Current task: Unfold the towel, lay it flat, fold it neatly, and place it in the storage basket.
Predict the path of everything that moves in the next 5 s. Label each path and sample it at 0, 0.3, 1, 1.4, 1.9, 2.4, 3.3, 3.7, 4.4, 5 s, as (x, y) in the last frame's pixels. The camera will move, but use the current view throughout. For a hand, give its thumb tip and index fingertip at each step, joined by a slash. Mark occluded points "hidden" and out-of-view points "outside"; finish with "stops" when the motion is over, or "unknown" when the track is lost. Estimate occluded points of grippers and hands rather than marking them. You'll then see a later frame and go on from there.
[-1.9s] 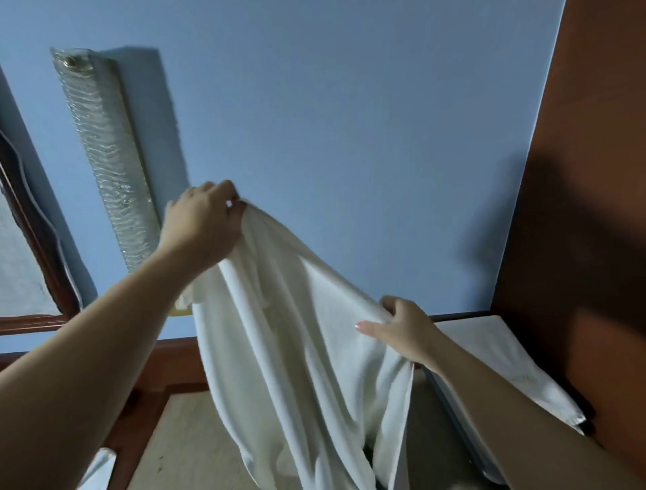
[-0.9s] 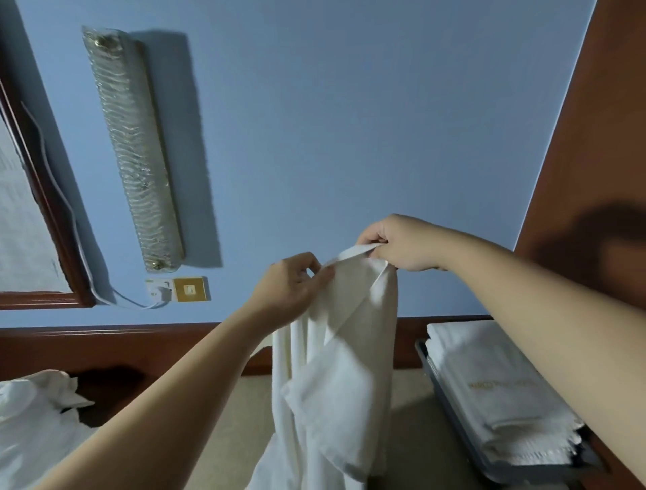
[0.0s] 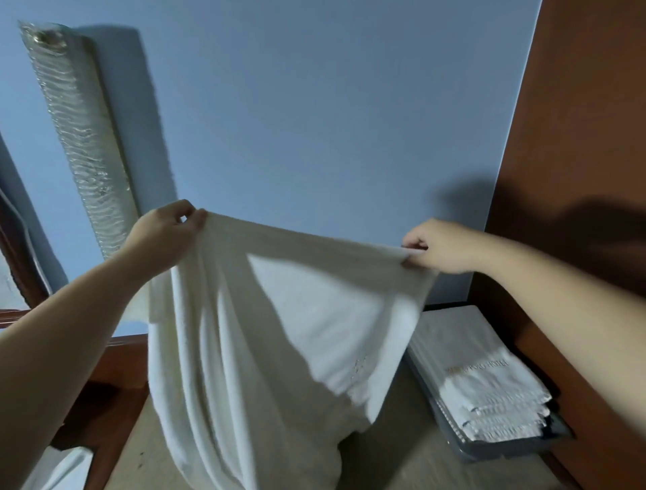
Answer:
white towel: (278, 343) (289, 349) (291, 353) (312, 383) (312, 401) (312, 414) (306, 413) (319, 425) (327, 425) (304, 441)
left hand: (204, 210)/(195, 230) (203, 219)/(194, 237) (206, 237)/(199, 254) (292, 303)/(282, 318) (303, 336)/(290, 347) (260, 310)/(291, 289) (257, 334)/(257, 335) (256, 347)/(262, 351) (302, 336)/(284, 332) (304, 385)/(294, 373)
right hand: (403, 261)/(413, 264) (412, 232)/(414, 232) (410, 215)/(407, 217) (415, 250)/(419, 263) (397, 258)/(382, 250) (382, 270)/(358, 271) (307, 342)/(325, 345) (313, 358)/(327, 360) (348, 313)/(358, 298) (311, 355)/(313, 358)

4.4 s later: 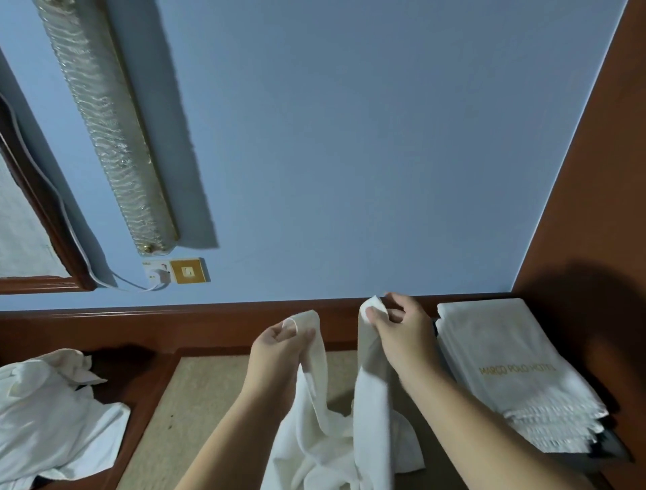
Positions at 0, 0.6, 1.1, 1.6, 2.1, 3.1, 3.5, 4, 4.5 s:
white towel: (341, 429) (316, 443) (314, 446) (329, 446) (318, 394) (372, 282) (313, 301) (309, 394) (297, 413)
left hand: (318, 330)/(301, 323) (318, 383)/(310, 366) (308, 373)/(313, 374) (318, 380)/(331, 366) (327, 314)/(332, 301) (362, 217)/(371, 252) (298, 202)/(293, 235) (277, 338)/(278, 354) (262, 335)/(275, 327)
right hand: (371, 307)/(384, 290) (328, 350)/(330, 353) (324, 370)/(323, 371) (320, 361)/(314, 364) (341, 272)/(339, 288) (370, 92)/(360, 115) (404, 128)/(389, 152) (354, 240)/(327, 231) (413, 318)/(407, 315)

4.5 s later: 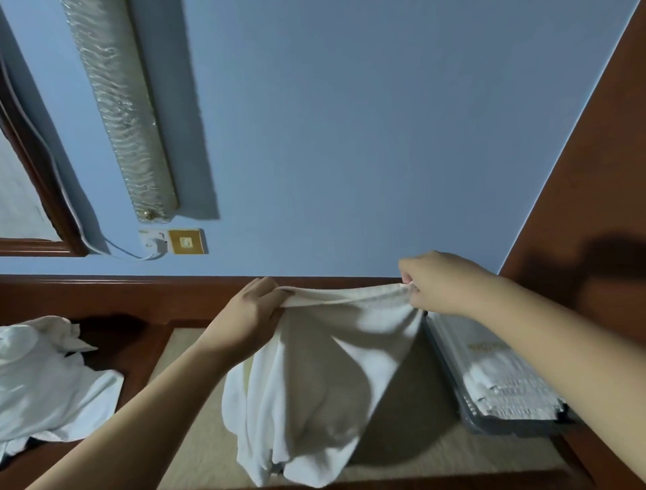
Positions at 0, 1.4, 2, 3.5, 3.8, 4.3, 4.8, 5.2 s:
white towel: (313, 374) (317, 404) (327, 379) (365, 366) (319, 372) outside outside outside
left hand: (280, 301)/(291, 295) (316, 311)/(319, 315) (298, 328)/(286, 344) (227, 398)/(238, 382) (167, 351)/(151, 346) (22, 424)/(38, 450) outside outside
right hand: (424, 291)/(418, 288) (338, 311)/(346, 316) (374, 244)/(371, 256) (449, 224)/(426, 224) (473, 214)/(451, 219) (575, 348)/(567, 374) outside outside

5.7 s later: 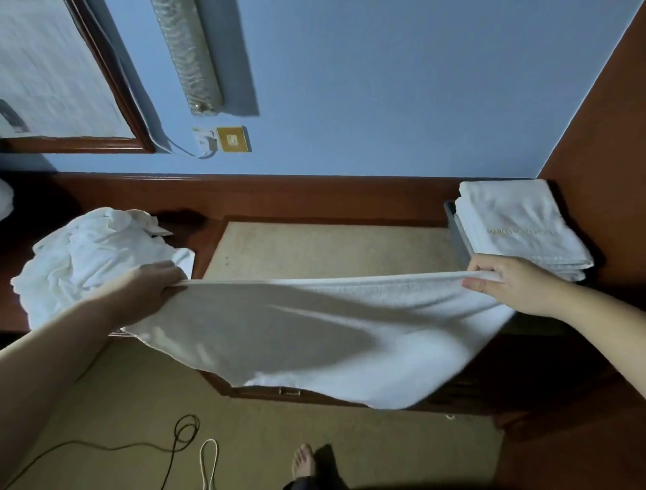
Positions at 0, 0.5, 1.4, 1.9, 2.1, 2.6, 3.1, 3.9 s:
white towel: (323, 333) (328, 294) (340, 294) (336, 273) (336, 270) (332, 265) (326, 265) (327, 272)
left hand: (172, 285)/(179, 289) (227, 253)/(235, 249) (274, 258)/(273, 254) (278, 227)/(272, 229) (276, 225)/(269, 227) (281, 221)/(260, 223) (257, 221)/(257, 219) (258, 231)/(251, 239)
right hand: (459, 281)/(469, 282) (425, 249)/(428, 251) (408, 256)/(406, 258) (397, 232)/(400, 234) (397, 229)/(400, 231) (382, 231)/(393, 219) (333, 238)/(351, 227) (331, 239)/(350, 227)

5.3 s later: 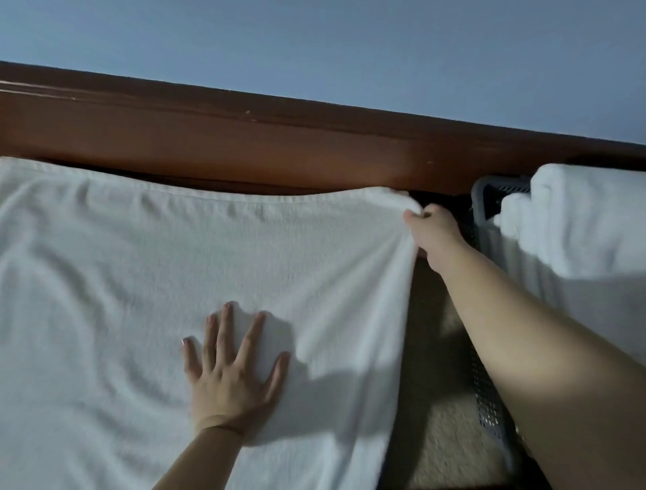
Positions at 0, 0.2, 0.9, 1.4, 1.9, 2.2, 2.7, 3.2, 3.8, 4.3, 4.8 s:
white towel: (202, 318) (196, 324) (178, 383) (163, 426) outside outside (185, 449) (185, 475) outside outside (211, 451)
left hand: (283, 358)/(258, 313) (283, 356)/(258, 310) (285, 409)/(262, 356) outside outside outside outside outside outside outside outside
right hand: (408, 210)/(411, 216) (390, 220)/(396, 225) (378, 391)/(378, 378) outside outside outside outside outside outside outside outside

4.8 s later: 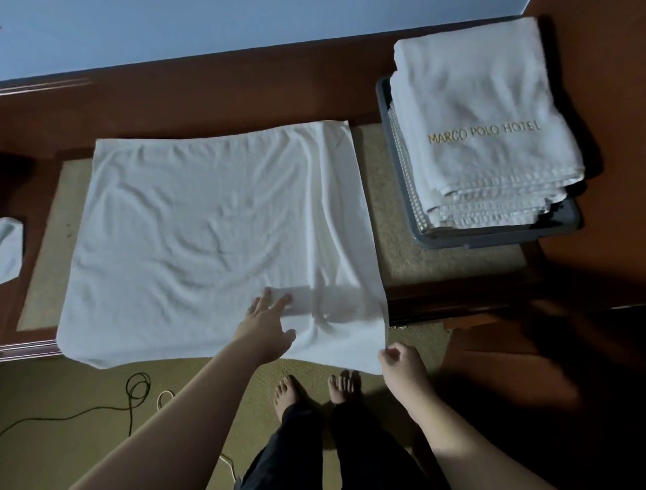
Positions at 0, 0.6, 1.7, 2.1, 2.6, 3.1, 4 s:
white towel: (224, 248) (209, 241) (216, 231) (217, 228) (215, 232) (215, 229) (209, 235)
left hand: (294, 330)/(288, 292) (276, 295)/(272, 267) (254, 273)/(236, 238) (254, 273)/(236, 238) (254, 272)/(235, 237) (254, 271)/(237, 237) (240, 280)/(232, 249)
right hand: (382, 354)/(381, 364) (342, 242)/(350, 232) (336, 136)/(340, 136) (348, 121)/(362, 114) (354, 180)/(352, 178) (357, 217)/(363, 219) (385, 313)/(390, 308)

